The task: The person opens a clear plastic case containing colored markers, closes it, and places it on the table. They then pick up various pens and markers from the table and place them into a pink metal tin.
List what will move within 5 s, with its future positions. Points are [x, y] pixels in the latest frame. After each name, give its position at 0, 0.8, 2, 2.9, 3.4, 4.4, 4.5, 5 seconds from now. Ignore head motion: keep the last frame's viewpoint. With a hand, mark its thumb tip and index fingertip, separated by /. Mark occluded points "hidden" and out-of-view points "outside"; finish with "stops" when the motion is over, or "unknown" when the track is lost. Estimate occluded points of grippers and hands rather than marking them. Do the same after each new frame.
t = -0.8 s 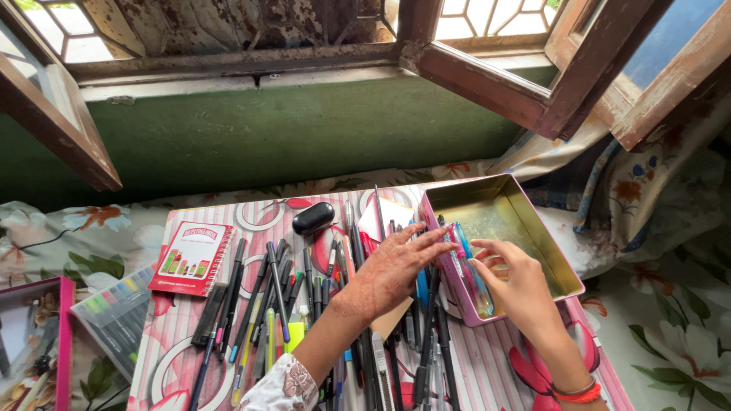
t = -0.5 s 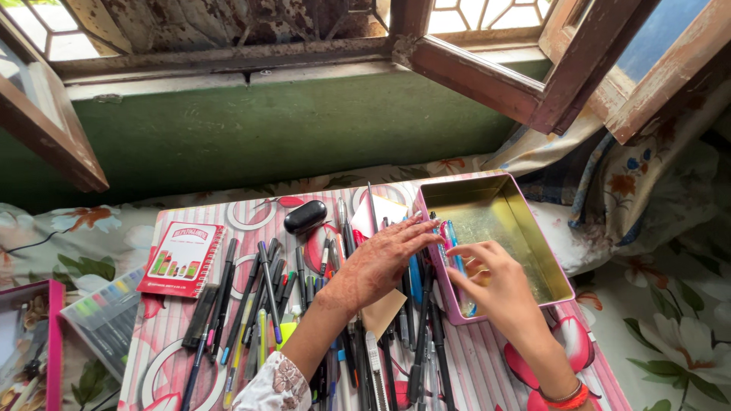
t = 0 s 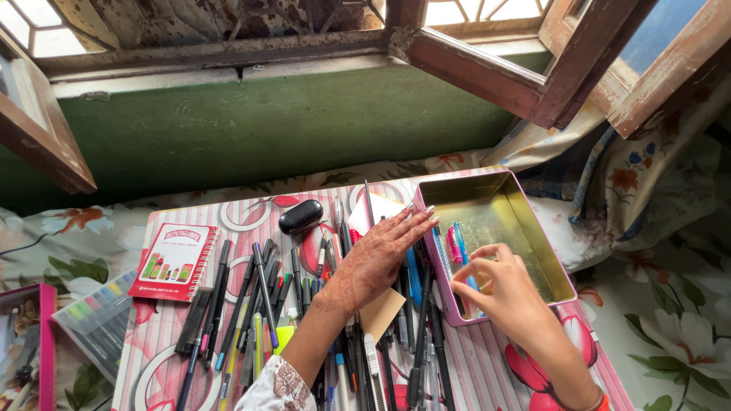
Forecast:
light blue pen: [465, 261] [465, 261] [465, 261] [465, 261] [464, 270] [452, 271] stops
pink pen: [458, 258] [458, 258] [460, 265] [447, 263] stops
right hand: [450, 284]/[459, 279] [452, 274]/[448, 258] [457, 275]/[473, 272] [456, 260]/[454, 253] [473, 283]/[477, 266] [463, 278]/[460, 262] stops

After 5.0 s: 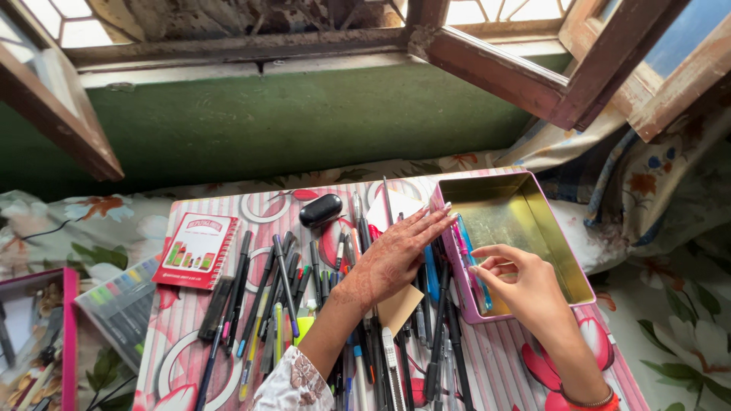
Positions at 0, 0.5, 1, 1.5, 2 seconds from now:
light blue pen: [473, 261] [436, 253] [436, 253] [436, 253] hidden
dark pen with gray cap: hidden [422, 259] [422, 259] [414, 258] [395, 251]
left hand: [415, 254]/[453, 212] [352, 258]/[367, 229] [349, 266]/[363, 238] [348, 265]/[362, 239] [380, 285]/[391, 255]
right hand: [476, 270]/[474, 255] [443, 265]/[440, 244] [415, 270]/[417, 243] [404, 264]/[411, 238] [407, 264]/[397, 237]

